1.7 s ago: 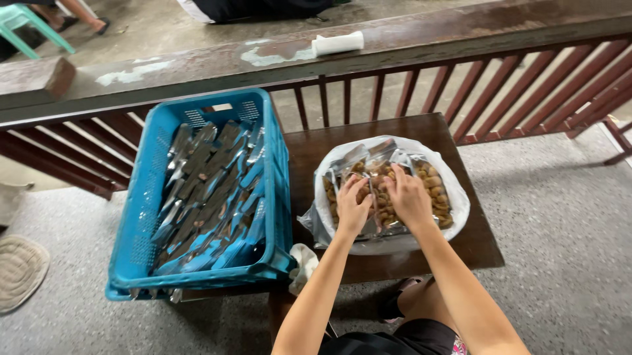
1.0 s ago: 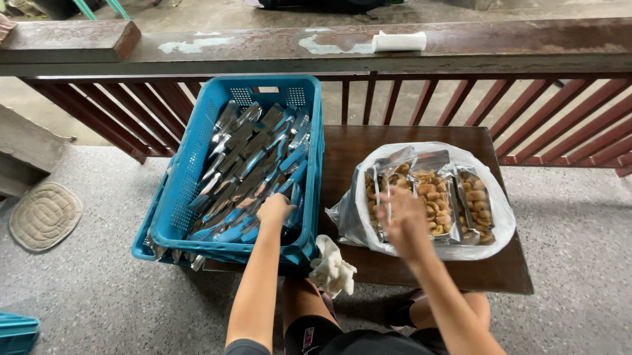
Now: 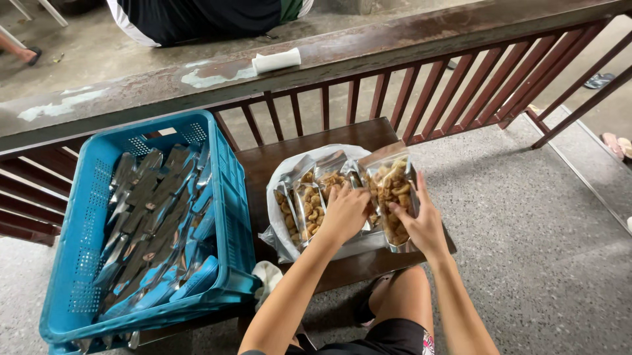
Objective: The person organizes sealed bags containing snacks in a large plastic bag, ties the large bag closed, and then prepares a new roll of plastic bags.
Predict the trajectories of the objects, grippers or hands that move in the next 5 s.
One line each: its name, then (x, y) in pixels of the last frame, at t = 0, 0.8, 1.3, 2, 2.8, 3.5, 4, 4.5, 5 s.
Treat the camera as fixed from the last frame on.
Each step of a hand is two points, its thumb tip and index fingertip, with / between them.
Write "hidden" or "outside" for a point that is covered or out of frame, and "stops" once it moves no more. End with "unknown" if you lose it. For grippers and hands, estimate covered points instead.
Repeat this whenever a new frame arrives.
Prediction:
silver snack pouch: (392, 197) (365, 185) stops
silver snack pouch: hidden hidden (204, 232) (199, 238) (287, 200) (288, 208) stops
silver snack pouch: hidden hidden hidden hidden hidden hidden (204, 215) (244, 181) (444, 178)
left hand: (372, 199)/(371, 184) (351, 218)/(346, 197) (212, 250)/(196, 240) (184, 210)/(193, 210) (279, 203)/(275, 208) (204, 206)/(201, 208) (209, 222)/(202, 219) (239, 187)/(241, 203) (414, 175)/(411, 171)
right hand: (393, 203)/(424, 166) (359, 185)/(376, 163) (207, 252)/(203, 244) (201, 273)/(205, 226) (285, 196)/(285, 179) (281, 205)/(300, 176) (303, 222)/(311, 204) (257, 255)/(282, 205) (451, 208)/(465, 183)

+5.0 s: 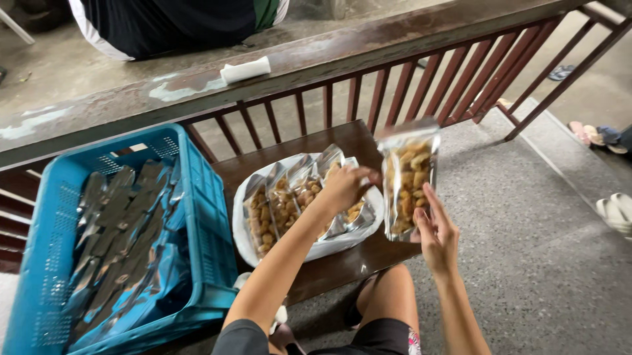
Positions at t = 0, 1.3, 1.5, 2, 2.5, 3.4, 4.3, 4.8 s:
large white plastic bag: (306, 210) (312, 209) (314, 210) (317, 209) (321, 201) (311, 207) stops
silver snack pouch: (409, 182) (361, 179) (357, 177) (356, 181) (359, 178) (363, 182) stops
silver snack pouch: hidden hidden hidden hidden hidden (168, 265) (298, 166) (293, 200)
left hand: (381, 181)/(379, 177) (377, 228)/(369, 191) (374, 227)/(364, 191) (356, 231)/(373, 202) (355, 230)/(372, 197) (165, 269)/(149, 260) (286, 236)/(289, 207) (283, 196)/(274, 183)
right hand: (418, 212)/(429, 186) (385, 218)/(382, 210) (389, 217)/(388, 208) (372, 178)/(364, 185) (381, 155)/(376, 155) (196, 293)/(192, 289) (300, 198)/(328, 152) (298, 213)/(301, 186)

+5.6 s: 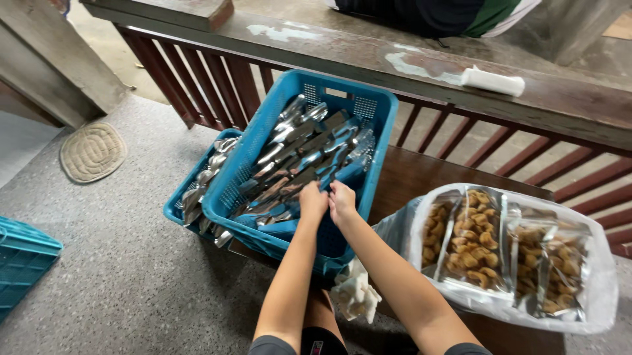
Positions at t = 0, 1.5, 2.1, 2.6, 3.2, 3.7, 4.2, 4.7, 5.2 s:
silver snack pouch: (331, 182) (588, 236) (564, 256) (529, 247) stops
silver snack pouch: hidden hidden hidden hidden (357, 153) (351, 158) (427, 149) outside (585, 257)
left hand: (321, 184)/(317, 175) (537, 299)/(565, 298) (546, 271)/(558, 243) (532, 253)/(533, 241) (350, 157)/(345, 152) (348, 175)/(347, 175) (428, 199)/(442, 192) (589, 319)/(623, 314) (528, 255)/(531, 245)
right hand: (332, 183)/(331, 180) (621, 275)/outside (595, 284)/(596, 251) (550, 262)/(565, 236) (356, 156)/(356, 155) (348, 158)/(351, 169) (496, 158)/(482, 140) outside (599, 301)/(615, 287)

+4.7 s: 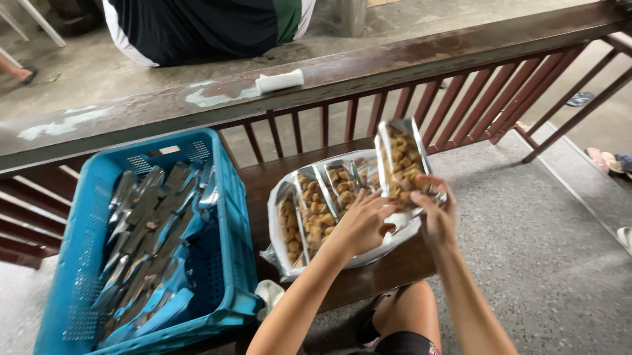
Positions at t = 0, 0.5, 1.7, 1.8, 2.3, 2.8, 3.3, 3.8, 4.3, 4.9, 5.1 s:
large white plastic bag: (341, 215) (341, 215) (341, 215) (341, 215) (341, 215) (341, 215) (354, 212) (343, 212) stops
silver snack pouch: (405, 166) (384, 184) (383, 195) stops
silver snack pouch: hidden hidden (186, 187) (198, 192) (198, 191) (219, 197) (290, 209) (293, 219) (290, 214) (287, 209) (287, 209)
left hand: (391, 232)/(404, 215) (346, 209)/(345, 200) (202, 196)/(200, 188) (199, 197)/(193, 191) (198, 202)/(198, 204) (228, 246)/(236, 246) (282, 191)/(273, 189) (263, 183)/(266, 185) (260, 184)/(264, 182) (189, 223)/(184, 220) (181, 219)/(177, 219)
right hand: (414, 195)/(421, 178) (397, 212)/(401, 196) (218, 197)/(218, 186) (206, 203)/(204, 195) (199, 196)/(207, 204) (246, 176)/(232, 180) (291, 233)/(303, 174) (282, 252)/(299, 200) (280, 229)/(300, 192) (228, 231)/(224, 227) (228, 234)/(219, 236)

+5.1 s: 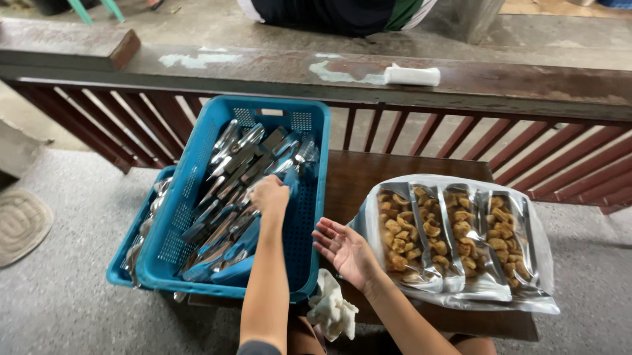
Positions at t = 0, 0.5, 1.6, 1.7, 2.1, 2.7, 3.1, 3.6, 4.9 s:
large white plastic bag: (452, 245) (452, 245) (452, 245) (452, 245) (452, 245) (452, 245) (466, 240) (486, 253) (460, 248)
silver snack pouch: (284, 179) (446, 221) (523, 233) (508, 231) (505, 230) (521, 239) (521, 238) (536, 248) (536, 248)
left hand: (282, 186)/(279, 185) (426, 312)/(448, 318) (506, 180)/(514, 171) (487, 181)/(485, 187) (512, 177)/(500, 181) (536, 188)/(540, 181) (536, 266)/(535, 233) (465, 211)/(471, 197) (375, 186)/(364, 187)
right hand: (337, 222)/(323, 220) (507, 231)/(455, 212) (554, 250)/(552, 228) (543, 251)/(545, 230) (531, 240)/(525, 230) (536, 246)/(547, 231) (568, 229)/(546, 225) (607, 219)/(620, 197) (572, 244)/(627, 233)

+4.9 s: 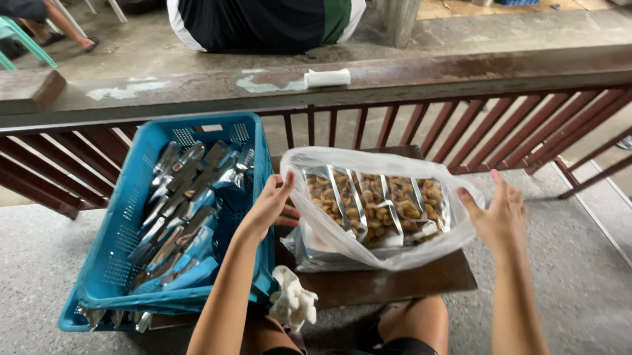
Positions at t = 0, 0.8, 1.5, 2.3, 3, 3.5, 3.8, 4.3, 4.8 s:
large white plastic bag: (375, 212) (371, 215) (380, 200) (377, 205) (372, 215) (387, 208) (374, 207) (395, 189) (380, 210)
left hand: (290, 170)/(287, 175) (248, 181)/(233, 177) (242, 191)/(225, 147) (245, 134)/(241, 125) (365, 170)/(361, 160) (311, 215)/(306, 132) (374, 201)/(356, 165) (283, 158)/(278, 91) (380, 177)/(378, 173)
right hand: (459, 190)/(496, 173) (494, 153)/(500, 151) (551, 191)/(568, 129) (525, 115)/(499, 127) (389, 187)/(388, 190) (546, 204)/(544, 116) (390, 201)/(402, 172) outside/(621, 113) (400, 172)/(401, 167)

